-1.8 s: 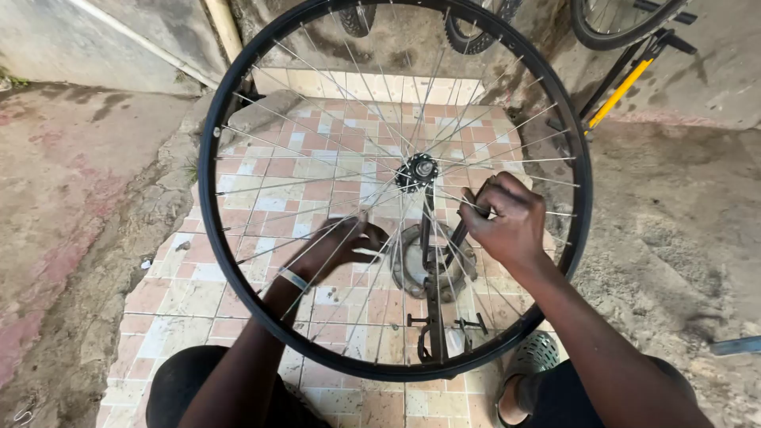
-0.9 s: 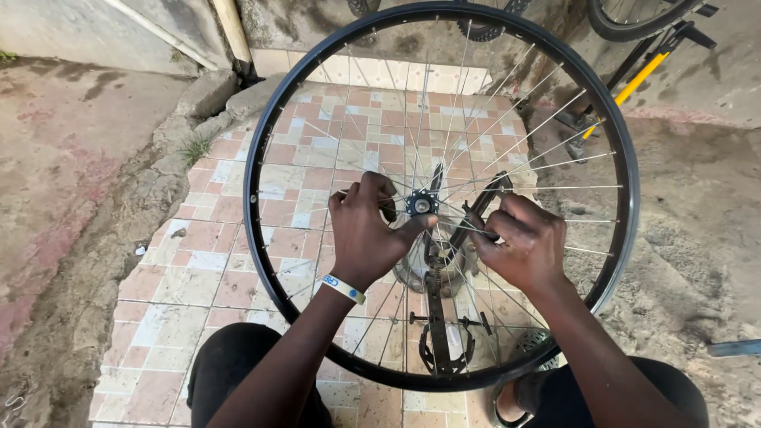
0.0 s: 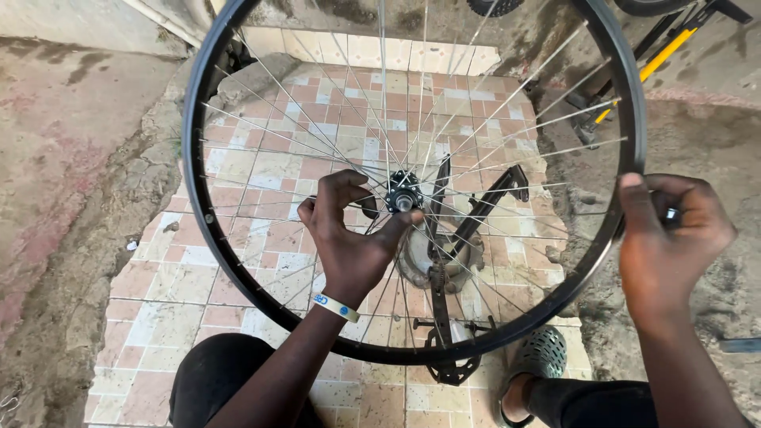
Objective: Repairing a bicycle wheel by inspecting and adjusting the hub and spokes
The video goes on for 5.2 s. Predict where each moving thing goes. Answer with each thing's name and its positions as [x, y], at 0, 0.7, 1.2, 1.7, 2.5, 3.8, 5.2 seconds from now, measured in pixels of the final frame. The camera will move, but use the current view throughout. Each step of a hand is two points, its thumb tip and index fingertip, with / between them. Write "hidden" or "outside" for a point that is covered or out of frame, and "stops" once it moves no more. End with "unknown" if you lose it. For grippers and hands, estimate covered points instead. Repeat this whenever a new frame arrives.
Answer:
black spoked bicycle wheel without tire: [410, 188] [426, 198] [423, 209] [366, 212] [383, 217] [406, 222] [398, 222]
left hand: [423, 212]/[368, 188] [362, 194]/[347, 201] [356, 191]/[357, 215] [361, 199]/[375, 212] [333, 229]/[346, 237] [374, 208]/[392, 224] [386, 210]/[402, 224]
right hand: [633, 174]/[639, 184] [591, 182]/[521, 210] [489, 231]/[466, 229] [481, 216]/[469, 229] [451, 226]/[451, 212] [451, 232]/[454, 216] [453, 223]/[447, 228]

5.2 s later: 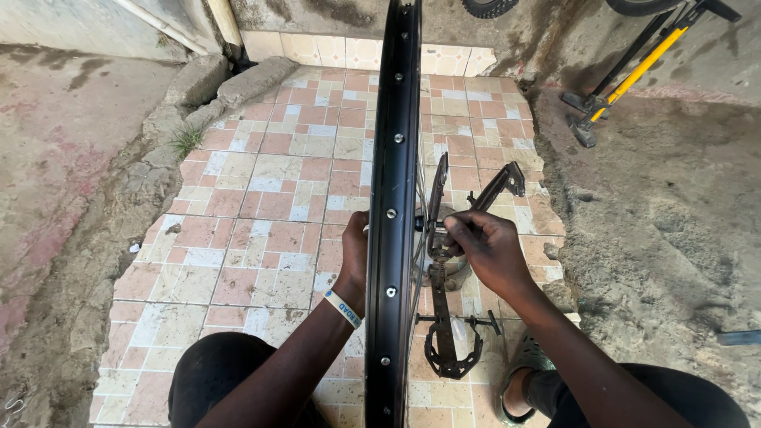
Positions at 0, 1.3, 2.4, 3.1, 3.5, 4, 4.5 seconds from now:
black spoked bicycle wheel without tire: [396, 221] [430, 227] [456, 217] [421, 220] [432, 219] [446, 214] [437, 212]
left hand: [384, 210]/[400, 224] [379, 214]/[385, 236] [384, 196]/[379, 204] [382, 211]/[379, 227] [377, 204]/[378, 216] [369, 208]/[376, 210] [363, 208]/[371, 213]
right hand: [450, 222]/[444, 227] [456, 223]/[447, 227] [445, 218]/[441, 212] [435, 229]/[435, 230] [441, 211]/[436, 206] [447, 209]/[440, 211] [437, 210]/[438, 204]

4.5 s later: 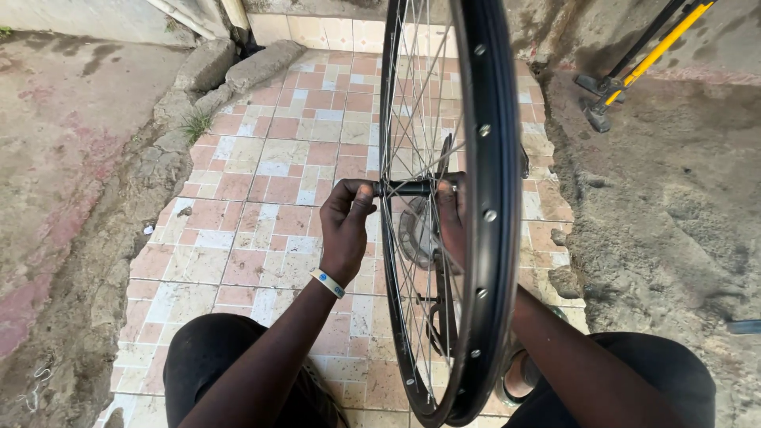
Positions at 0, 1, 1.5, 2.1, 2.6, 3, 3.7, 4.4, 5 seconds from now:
black spoked bicycle wheel without tire: [440, 190] [417, 191] [393, 211] [403, 222] [396, 222] stops
left hand: [366, 185]/[374, 191] [352, 191]/[353, 200] [349, 202]/[350, 217] [351, 211]/[363, 232] [348, 211]/[362, 229] [346, 212]/[363, 230] [347, 216]/[364, 238] stops
right hand: [440, 188]/[442, 183] [421, 183]/[438, 166] [406, 187]/[409, 196] [442, 221]/[440, 224] [448, 247]/[443, 249] [441, 249]/[437, 251] [414, 215]/[410, 220] stops

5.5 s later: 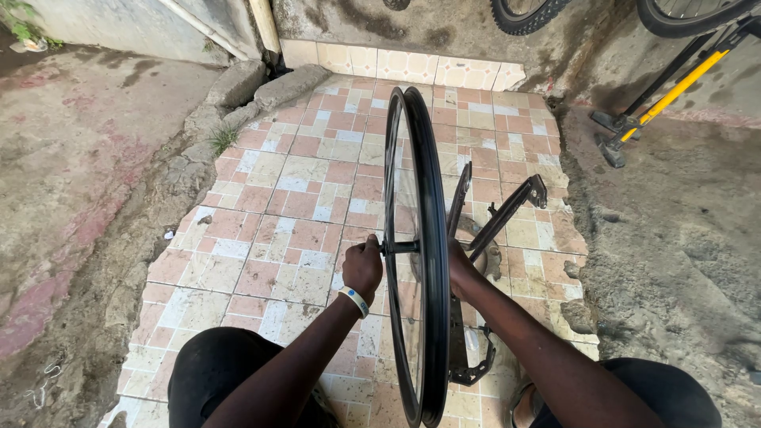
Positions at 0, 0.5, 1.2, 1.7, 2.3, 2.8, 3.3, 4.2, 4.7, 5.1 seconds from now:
right hand: [433, 242]/[424, 248] [433, 243]/[427, 248] [458, 280]/[452, 281] [460, 291]/[455, 291] [460, 294]/[457, 292] [441, 261]/[440, 260] [425, 238]/[428, 239] [427, 235]/[427, 237] [428, 239]/[426, 242] [432, 238]/[429, 239]

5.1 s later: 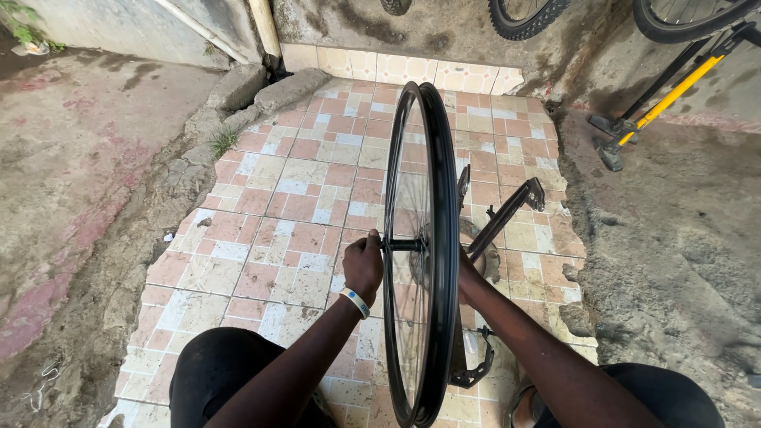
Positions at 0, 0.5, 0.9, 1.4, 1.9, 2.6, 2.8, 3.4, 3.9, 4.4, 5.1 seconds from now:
black spoked bicycle wheel without tire: [419, 246] [417, 246] [414, 243] [410, 239] [415, 236] [421, 235] [421, 236] [417, 236] [390, 253] [415, 229] [415, 227]
left hand: [371, 236]/[383, 251] [370, 235]/[382, 247] [370, 234]/[381, 240] [367, 220]/[376, 221] [368, 217]/[378, 216] [368, 219]/[379, 211] [368, 220]/[380, 211] [370, 219]/[385, 211] [372, 242]/[385, 250] [367, 221]/[380, 234] [364, 211]/[377, 230]
right hand: [430, 240]/[428, 241] [430, 237]/[427, 235] [427, 234]/[424, 230] [431, 231]/[426, 215] [433, 237]/[428, 225] [435, 238]/[429, 226] [434, 236]/[428, 225] [432, 231]/[424, 225] [429, 230]/[417, 223] [433, 226]/[424, 225] [425, 230]/[427, 226]

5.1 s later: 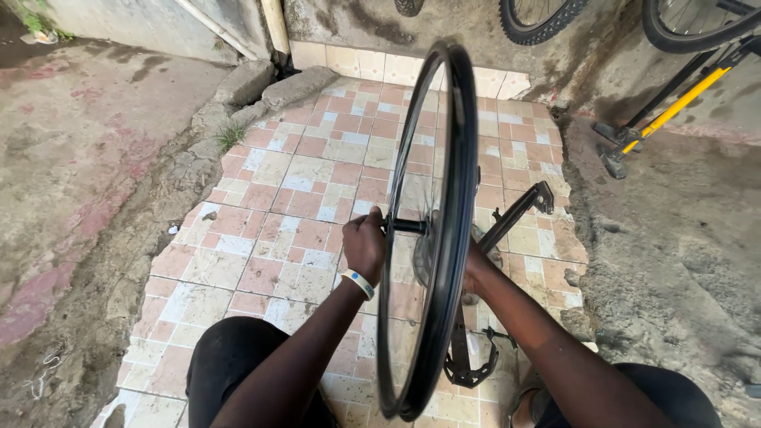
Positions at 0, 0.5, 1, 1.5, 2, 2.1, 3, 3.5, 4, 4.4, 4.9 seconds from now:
black spoked bicycle wheel without tire: [424, 228] [420, 234] [429, 238] [424, 239] [422, 240] stops
left hand: [374, 211]/[387, 231] [377, 223]/[388, 241] [377, 227]/[390, 242] [374, 231]/[387, 244] [374, 231]/[388, 245] [375, 232]/[388, 247] [376, 234]/[390, 248] stops
right hand: [434, 232]/[435, 228] [431, 225]/[441, 225] [436, 226]/[447, 225] [465, 249]/[470, 246] [464, 267]/[469, 263] [466, 270]/[470, 265] [461, 281]/[464, 275] [467, 285]/[468, 278] [466, 288]/[467, 282] [433, 239]/[438, 238] [430, 236]/[434, 235]

